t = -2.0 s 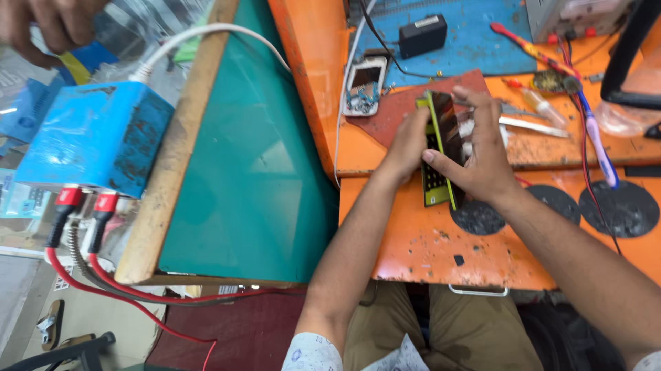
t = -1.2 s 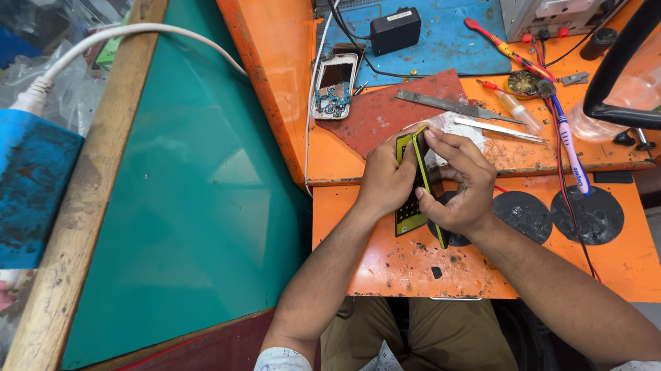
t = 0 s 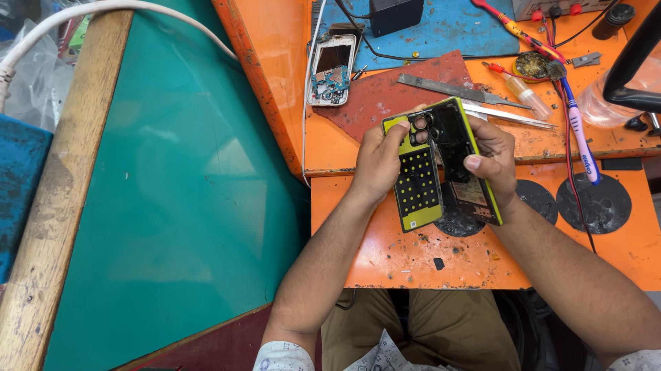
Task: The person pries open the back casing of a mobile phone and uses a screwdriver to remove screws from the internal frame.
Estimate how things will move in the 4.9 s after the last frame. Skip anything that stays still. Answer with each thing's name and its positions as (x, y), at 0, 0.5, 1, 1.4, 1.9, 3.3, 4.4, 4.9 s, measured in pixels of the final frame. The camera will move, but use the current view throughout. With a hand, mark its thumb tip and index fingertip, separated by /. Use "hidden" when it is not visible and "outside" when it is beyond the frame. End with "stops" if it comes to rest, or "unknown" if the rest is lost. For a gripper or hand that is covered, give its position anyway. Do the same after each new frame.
black smartphone body with lime-green frame: (467, 162) (478, 150) (459, 147) (459, 148) (465, 156) (499, 146) (476, 113) (466, 123)
yellow-green back cover with dotted black pad: (414, 173) (414, 170) (401, 163) (406, 167) (410, 174) (406, 154) (407, 138) (434, 143)
left hand: (403, 123)/(424, 111) (396, 122)/(421, 107) (396, 111)/(414, 112) (393, 111)/(413, 112) (396, 115)/(417, 122) (390, 107)/(413, 104) (394, 124)/(374, 132) (436, 143)/(432, 130)
right hand: (470, 160)/(443, 117) (507, 138)/(451, 115) (460, 126)/(452, 115) (465, 126)/(453, 115) (473, 128)/(449, 113) (519, 114)/(493, 102) (503, 97)/(501, 72) (488, 101)/(489, 77)

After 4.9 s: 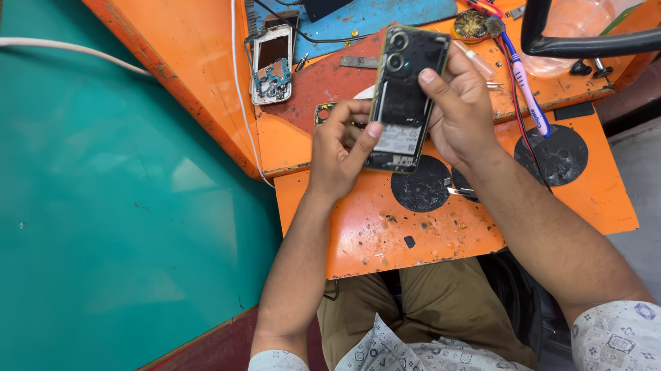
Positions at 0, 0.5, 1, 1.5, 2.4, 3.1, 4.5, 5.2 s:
black smartphone body with lime-green frame: (406, 99) (366, 108) (351, 108) (348, 107) (299, 103) (289, 98) (317, 102) (306, 99)
metal precision screwdriver: (600, 66) (600, 75) (601, 82) (601, 88) (375, 110) (388, 121) (389, 127) (384, 128)
left hand: (377, 127)/(376, 112) (384, 133)/(392, 91) (362, 130)/(379, 83) (352, 135)/(375, 81) (251, 113)/(320, 68) (246, 113)/(305, 72) (301, 144)/(338, 95) (288, 136)/(329, 94)
right hand: (424, 72)/(421, 44) (441, 160)/(460, 106) (597, 87)/(598, 83) (607, 117)/(617, 109) (379, 115)/(372, 102) (391, 130)/(392, 114) (376, 134)/(376, 118) (380, 141)/(371, 91)

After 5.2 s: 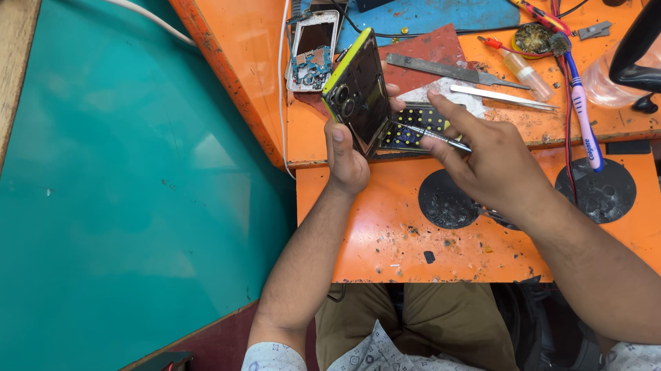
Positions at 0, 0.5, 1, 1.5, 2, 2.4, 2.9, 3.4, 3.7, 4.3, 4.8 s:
black smartphone body with lime-green frame: (359, 93) (365, 92) (347, 89) (367, 100) (362, 99) (338, 96) (316, 91) (321, 90) stops
metal precision screwdriver: (436, 136) (439, 139) (442, 128) (449, 124) (432, 121) (460, 109) (473, 86) (435, 134) stops
left hand: (335, 130)/(381, 92) (340, 128)/(387, 96) (319, 119)/(364, 76) (337, 126)/(386, 79) (339, 131)/(374, 77) (296, 109)/(353, 69) (277, 115)/(325, 64) (281, 113)/(335, 62) (283, 116)/(339, 64) stops
right hand: (425, 149)/(427, 94) (427, 149)/(422, 116) (435, 139)/(435, 118) (416, 132)/(433, 88) (417, 126)/(430, 90) (446, 112)/(454, 83) (479, 94)/(473, 74) (425, 142)/(426, 125) stops

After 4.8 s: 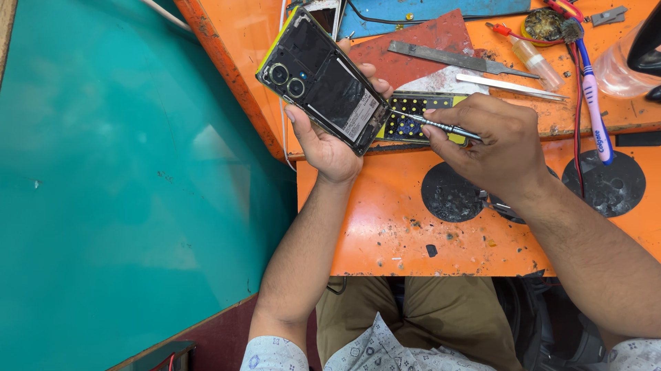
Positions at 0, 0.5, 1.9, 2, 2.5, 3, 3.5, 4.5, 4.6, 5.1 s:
black smartphone body with lime-green frame: (324, 80) (357, 85) (339, 75) (338, 76) (347, 82) (370, 90) (333, 83) (327, 98) (333, 104) (346, 126)
metal precision screwdriver: (440, 126) (440, 127) (432, 129) (434, 128) (454, 117) (438, 124) (457, 107) (502, 296) (498, 288) (515, 203)
orange sliding work tray: (481, 211) (481, 211) (481, 211) (481, 211) (481, 211) (481, 211) (481, 211) (481, 211) (472, 213) (488, 191)
left hand: (283, 109)/(340, 53) (332, 137)/(367, 62) (307, 104)/(358, 58) (306, 103)/(357, 60) (309, 105)/(366, 58) (333, 116)/(388, 69) (296, 103)/(350, 55) (292, 116)/(340, 78) (298, 122)/(349, 88) (343, 128)/(361, 93)
right hand: (427, 130)/(429, 114) (426, 132)/(433, 116) (419, 149)/(422, 118) (424, 142)/(422, 117) (426, 125)/(455, 72) (424, 128)/(437, 85) (441, 112)/(464, 69) (472, 292)/(509, 300) (472, 281)/(498, 286) (473, 203)/(509, 207)

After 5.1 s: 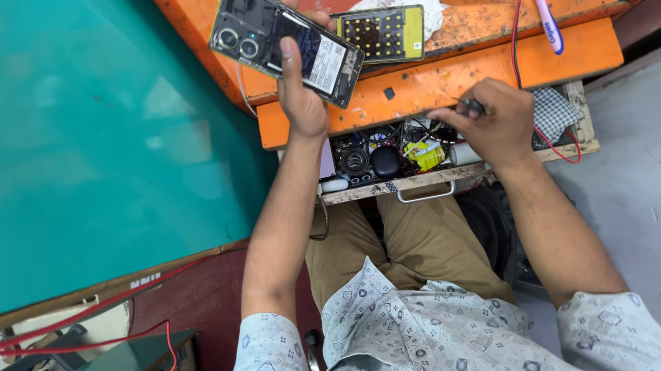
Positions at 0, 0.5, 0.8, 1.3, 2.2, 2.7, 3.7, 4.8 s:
black smartphone body with lime-green frame: (287, 47) (297, 55) (298, 63) (319, 60) (325, 66) (318, 63) (268, 58) (283, 48)
metal precision screwdriver: (472, 105) (494, 164) (510, 118) hidden hidden hidden (376, 193) (529, 144)
orange sliding work tray: (439, 89) (460, 43) stops
checkered cloth: (550, 113) (550, 113) (492, 112) (353, 68) (357, 53) (350, 90) (521, 126) (521, 126)
smartphone with lavender screen: (325, 160) (325, 160) (325, 160) (325, 160) (325, 160) (325, 160) (325, 160) (489, 122)
left hand: (283, 48)/(296, 10) (297, 70)/(304, 21) (282, 88)/(301, 30) (293, 104)/(344, 68) (327, 105)/(356, 87) (281, 89)/(349, 44) (222, 52)/(284, 26) (236, 43)/(289, 14)
right hand: (433, 115)/(468, 111) (472, 169)/(478, 151) (502, 125)/(510, 113) (358, 123)/(353, 64) (359, 95)/(377, 14) (355, 120)/(343, 70) (357, 194)/(361, 176) (495, 141)/(495, 142)

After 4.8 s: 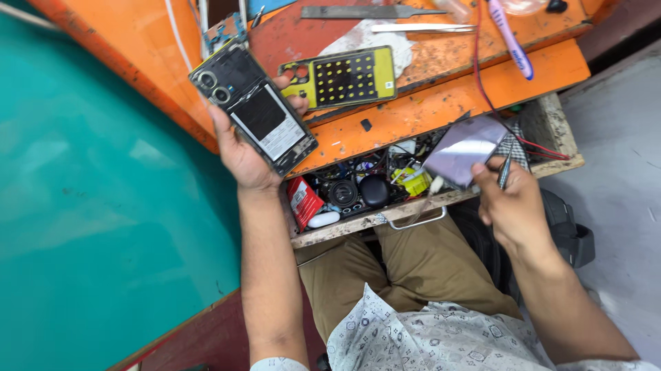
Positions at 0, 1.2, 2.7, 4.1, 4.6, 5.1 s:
black smartphone body with lime-green frame: (253, 108) (252, 105) (245, 109) (270, 133) (267, 126) (272, 122)
metal precision screwdriver: (505, 170) (508, 167) (421, 186) (304, 52) (382, 95) (454, 196)
orange sliding work tray: (423, 112) (423, 112) (423, 134) (409, 128) stops
smartphone with lavender screen: (465, 150) (462, 140) (443, 165) stops
left hand: (206, 110)/(256, 77) (204, 115)/(251, 76) (196, 114)/(238, 71) (232, 137)/(280, 100) (226, 140)/(284, 106) (232, 134)/(288, 103)
right hand: (472, 169)/(473, 169) (468, 172)/(503, 162) (398, 164)/(399, 169) (313, 62)/(302, 37) (351, 96)/(363, 81) (429, 207)/(442, 175)

